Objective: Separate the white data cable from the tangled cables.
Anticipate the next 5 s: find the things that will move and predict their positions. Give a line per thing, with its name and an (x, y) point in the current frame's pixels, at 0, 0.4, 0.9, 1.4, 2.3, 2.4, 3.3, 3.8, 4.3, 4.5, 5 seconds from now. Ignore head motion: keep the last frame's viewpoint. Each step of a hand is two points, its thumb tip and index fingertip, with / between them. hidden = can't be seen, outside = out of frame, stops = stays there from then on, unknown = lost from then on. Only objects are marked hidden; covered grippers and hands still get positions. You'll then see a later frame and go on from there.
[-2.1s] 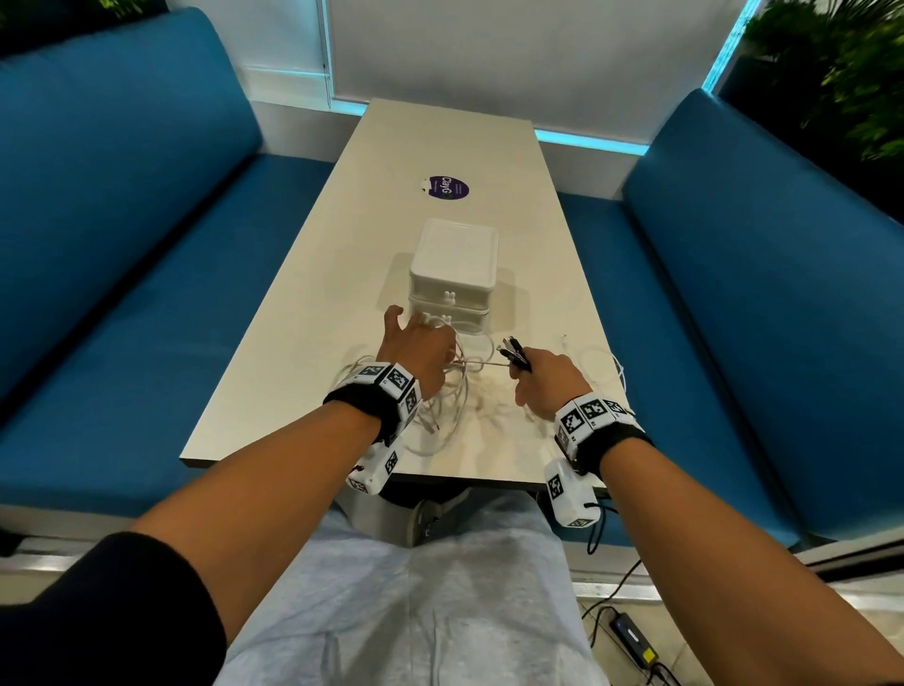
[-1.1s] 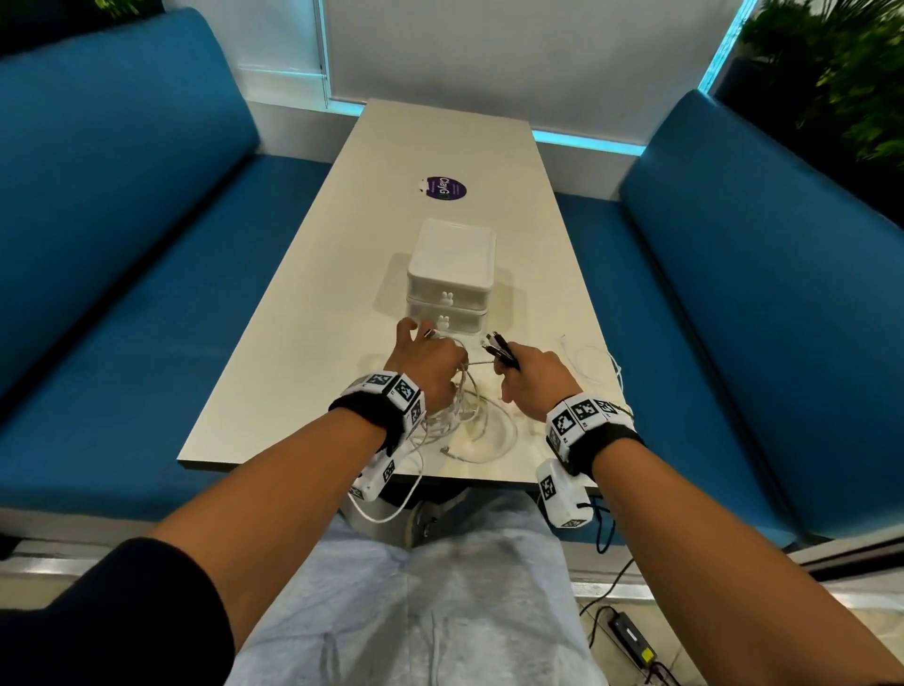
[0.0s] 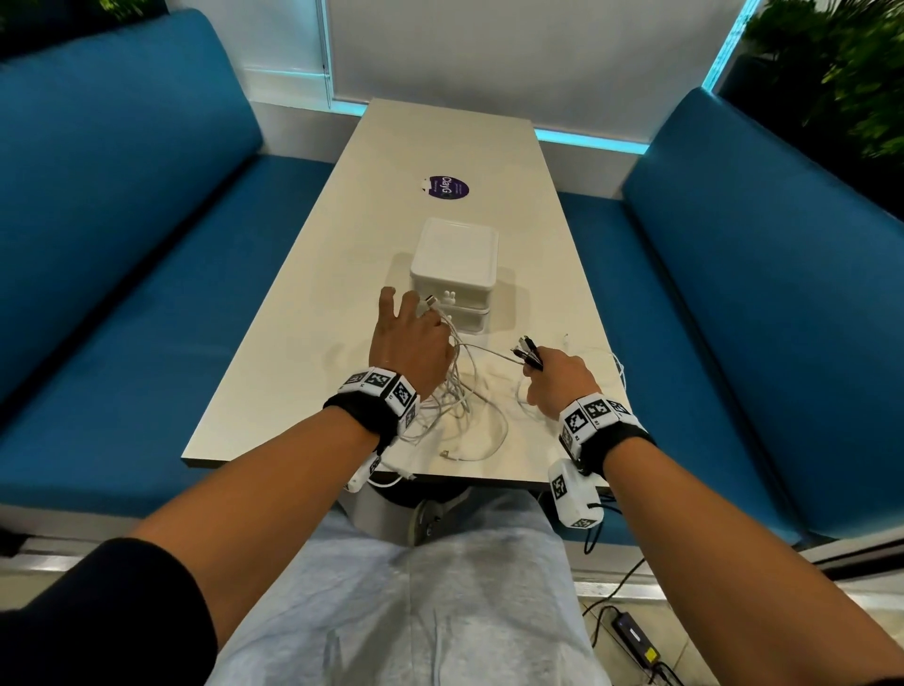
tangled white data cables: (449, 389) (454, 397) (450, 403) (424, 379) (409, 383) (409, 382) (406, 381) (414, 382) (420, 388) (412, 379) (412, 374)
bunch of black and white cables: (530, 355) (524, 357) (521, 357) (522, 358) (551, 361) (555, 362) (516, 350) (536, 356) (507, 350) (558, 335) (562, 369)
left hand: (442, 344)/(434, 340) (443, 346)/(444, 333) (484, 358)/(499, 326) (440, 385)/(473, 372) (456, 370)/(456, 372) (448, 372)/(448, 374) (437, 373)/(449, 378) (455, 363)/(454, 374) (446, 388)/(469, 370) (425, 387)/(451, 370) (431, 382)/(442, 374)
right hand: (534, 377)/(532, 372) (529, 377)/(526, 375) (525, 383)/(524, 376) (535, 372)/(528, 374) (565, 373)/(565, 373) (572, 375)/(570, 371) (524, 381)/(514, 377) (538, 377)/(537, 367) (512, 375)/(502, 375) (554, 366)/(547, 357) (568, 382)/(576, 384)

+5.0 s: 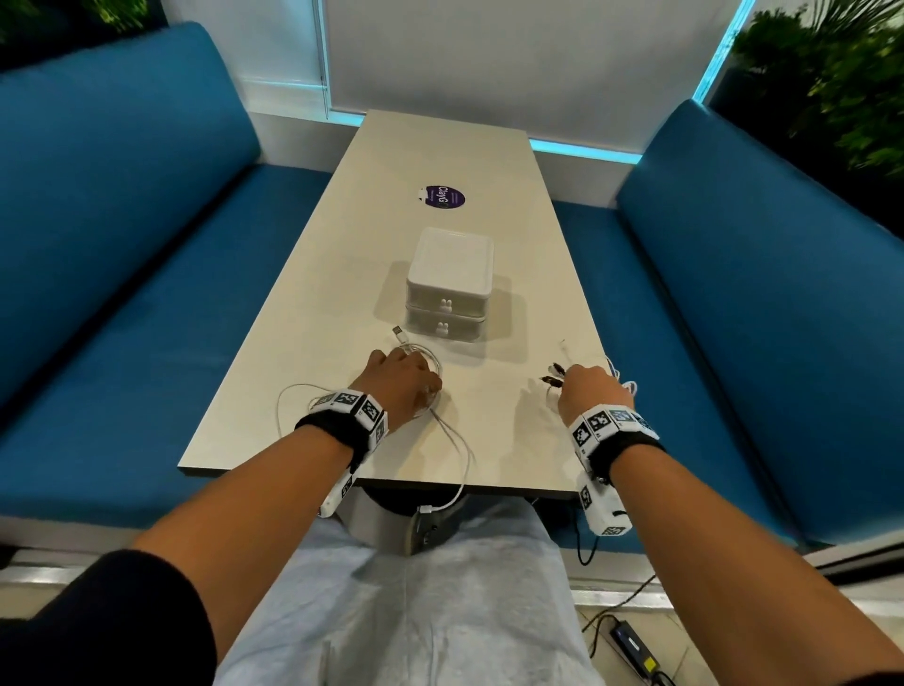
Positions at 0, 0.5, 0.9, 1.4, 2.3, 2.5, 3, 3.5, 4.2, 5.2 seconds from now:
tangled white data cables: (410, 382) (384, 377) (380, 378) (374, 374) (375, 382) (373, 378) (380, 379) (368, 373) (367, 382) (354, 388)
bunch of black and white cables: (558, 376) (544, 370) (524, 384) (523, 378) (510, 364) (533, 366) (494, 364) (536, 391) (490, 382) (493, 376)
left hand: (428, 390)/(439, 382) (423, 398)/(454, 380) (469, 442)/(472, 440) (440, 394)/(455, 380) (481, 404)/(477, 407) (447, 408)/(453, 415) (472, 413)/(475, 422) (451, 394)/(447, 400) (460, 391)/(450, 397) (475, 386)/(472, 390)
right hand: (564, 390)/(573, 391) (560, 383)/(560, 387) (527, 397)/(535, 403) (527, 391)/(528, 399) (506, 372)/(498, 390) (533, 378)/(526, 390) (482, 374)/(488, 397) (543, 402)/(550, 405) (496, 396)/(490, 409) (503, 394)/(493, 397)

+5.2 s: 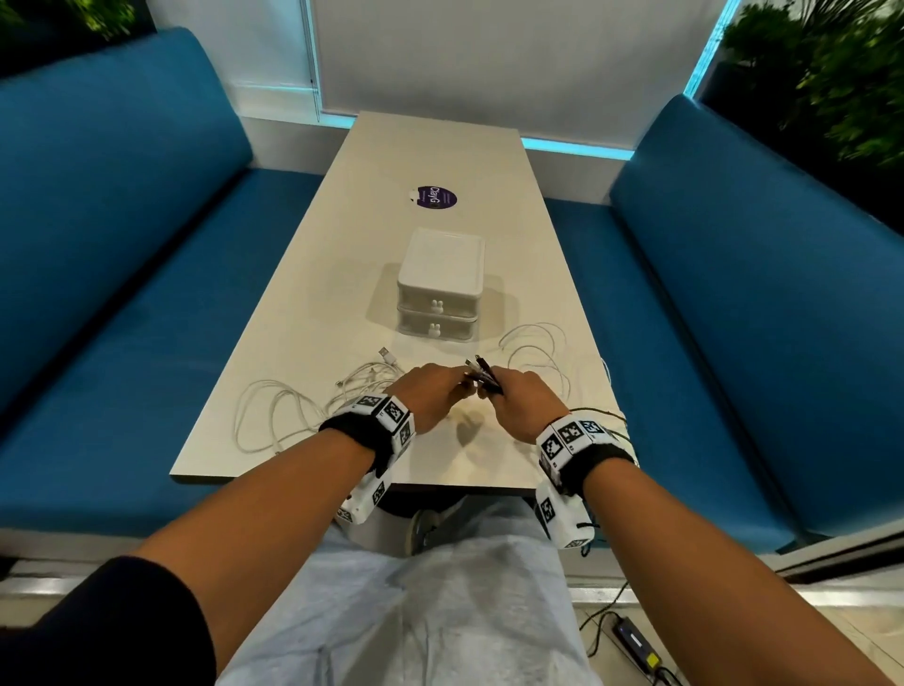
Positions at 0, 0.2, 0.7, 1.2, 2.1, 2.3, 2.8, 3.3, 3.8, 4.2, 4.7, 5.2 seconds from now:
tangled white data cables: (346, 392) (345, 388) (359, 393) (361, 393) (390, 395) (396, 395) (392, 399) (397, 398) (398, 394) (406, 393) stops
bunch of black and white cables: (484, 376) (520, 375) (495, 361) (490, 357) (511, 358) (480, 373) (498, 360) (480, 382) (504, 363) (484, 376) (501, 366) (493, 380)
left hand: (467, 386)/(465, 391) (442, 378)/(437, 388) (467, 370)/(458, 373) (461, 363)/(454, 372) (452, 380)/(445, 389) (463, 382)/(456, 398) (443, 388)/(444, 396) (457, 386)/(452, 394) (434, 386)/(440, 386) (457, 382)/(447, 393) (441, 384)/(446, 391) (443, 387)/(446, 394)
right hand: (495, 394)/(485, 397) (528, 386)/(526, 385) (500, 376)/(499, 352) (493, 385)/(485, 366) (516, 387)/(517, 369) (484, 405)/(478, 396) (494, 370)/(485, 386) (484, 396)/(475, 401) (510, 378)/(510, 373) (494, 388)/(489, 388) (504, 379)/(501, 374) (504, 395)/(498, 397)

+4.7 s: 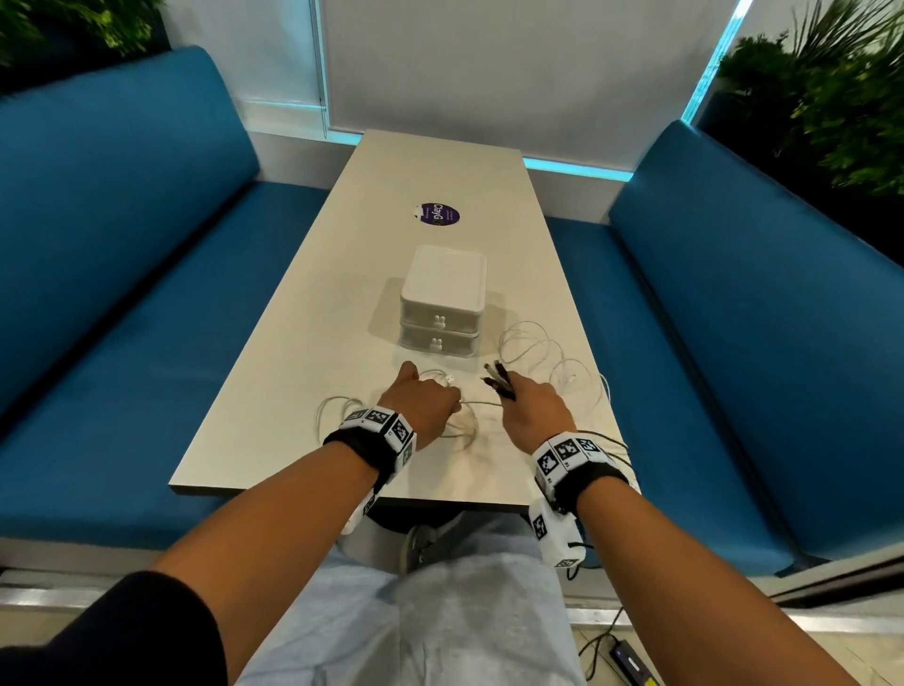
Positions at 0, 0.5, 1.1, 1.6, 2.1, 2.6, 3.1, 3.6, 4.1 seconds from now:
tangled white data cables: (407, 410) (410, 411) (390, 401) (386, 402) (382, 402) (403, 419) (407, 404) (402, 397) (422, 407)
bunch of black and white cables: (501, 382) (493, 395) (570, 383) (562, 410) (486, 392) (446, 396) (484, 397) (490, 391) (489, 381)
left hand: (442, 399)/(447, 406) (444, 402)/(446, 409) (409, 395)/(412, 392) (396, 399)/(413, 380) (354, 387)/(365, 388) (414, 440)/(418, 430) (366, 370)/(362, 371) (421, 433)/(403, 426) (424, 388)/(401, 404)
right hand: (504, 395)/(502, 390) (504, 411)/(498, 413) (581, 402)/(580, 398) (569, 423)/(573, 429) (484, 409)/(483, 418) (426, 420)/(439, 421) (486, 422)/(495, 420) (492, 407)/(498, 408) (494, 400)/(482, 405)

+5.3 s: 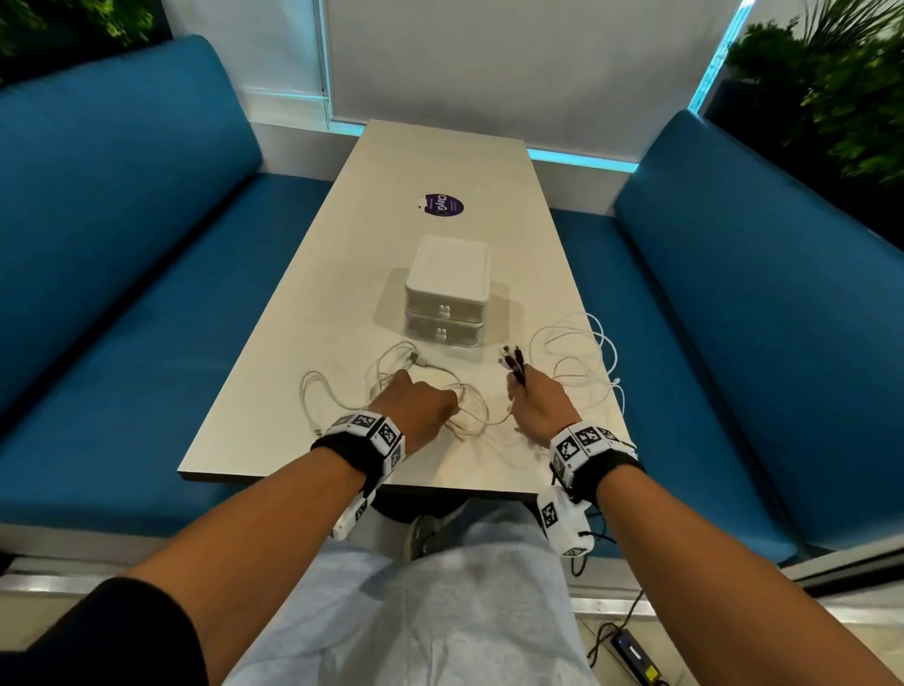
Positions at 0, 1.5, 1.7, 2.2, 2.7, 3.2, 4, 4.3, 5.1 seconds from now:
tangled white data cables: (417, 389) (433, 387) (435, 387) (424, 385) (424, 391) (410, 392) (401, 390) (396, 380) (391, 375)
bunch of black and white cables: (514, 365) (476, 381) (473, 383) (525, 390) (485, 388) (544, 381) (538, 376) (490, 376) (508, 401)
left hand: (449, 402)/(444, 410) (456, 390)/(450, 390) (458, 391)/(451, 391) (443, 388)/(430, 396) (465, 388)/(456, 392) (441, 391)/(434, 400) (435, 381)/(426, 394) (453, 381)/(447, 389) (461, 415)/(449, 399)
right hand: (510, 375)/(507, 391) (475, 395)/(469, 396) (473, 399)/(464, 404) (530, 404)/(526, 411) (487, 399)/(483, 403) (549, 393)/(551, 398) (542, 388)/(542, 388) (488, 390)/(486, 382) (515, 412)/(517, 410)

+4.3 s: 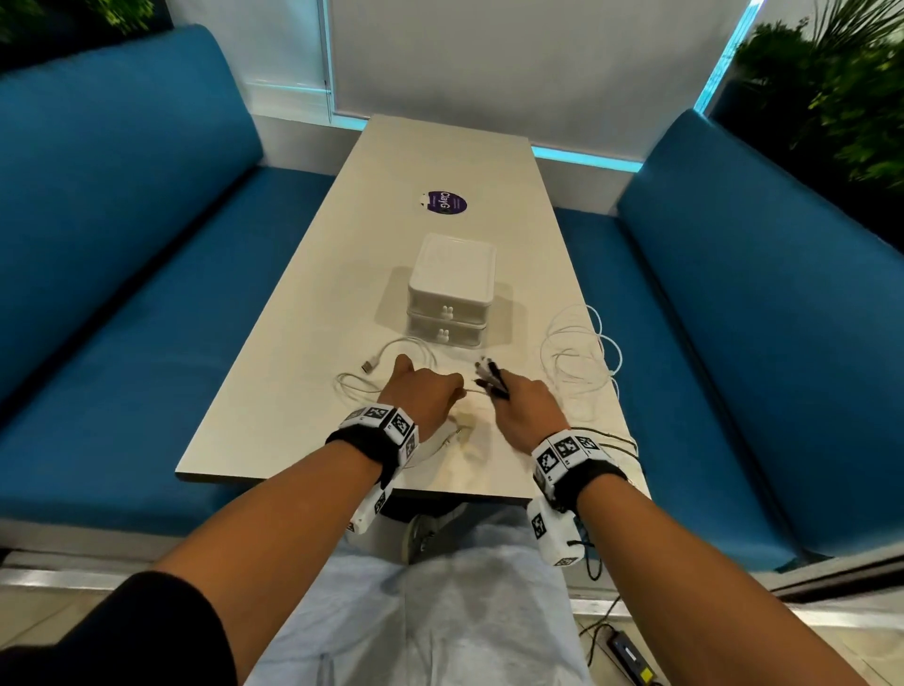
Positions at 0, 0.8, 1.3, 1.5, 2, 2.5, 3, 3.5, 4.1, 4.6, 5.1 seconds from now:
tangled white data cables: (398, 382) (393, 377) (394, 374) (399, 370) (398, 377) (425, 433) (454, 454) (442, 444) (430, 413) (425, 437) (463, 411)
bunch of black and white cables: (493, 379) (510, 405) (545, 376) (511, 374) (492, 378) (551, 379) (475, 369) (475, 377) (534, 381) (477, 385) (547, 397)
left hand: (456, 384)/(449, 392) (463, 418)/(452, 402) (435, 421)/(429, 425) (446, 415)/(446, 398) (470, 414)/(472, 429) (431, 403)/(431, 412) (454, 422)/(447, 424) (448, 400)/(446, 399) (428, 401)/(419, 421) (458, 392)/(452, 406) (429, 399)/(415, 419)
right hand: (491, 393)/(489, 385) (518, 416)/(519, 413) (551, 390)/(553, 393) (506, 389)/(499, 398) (481, 386)/(481, 409) (550, 395)/(549, 394) (465, 378)/(466, 401) (475, 391)/(474, 409) (548, 396)/(546, 392) (478, 400)/(472, 408) (561, 410)/(557, 407)

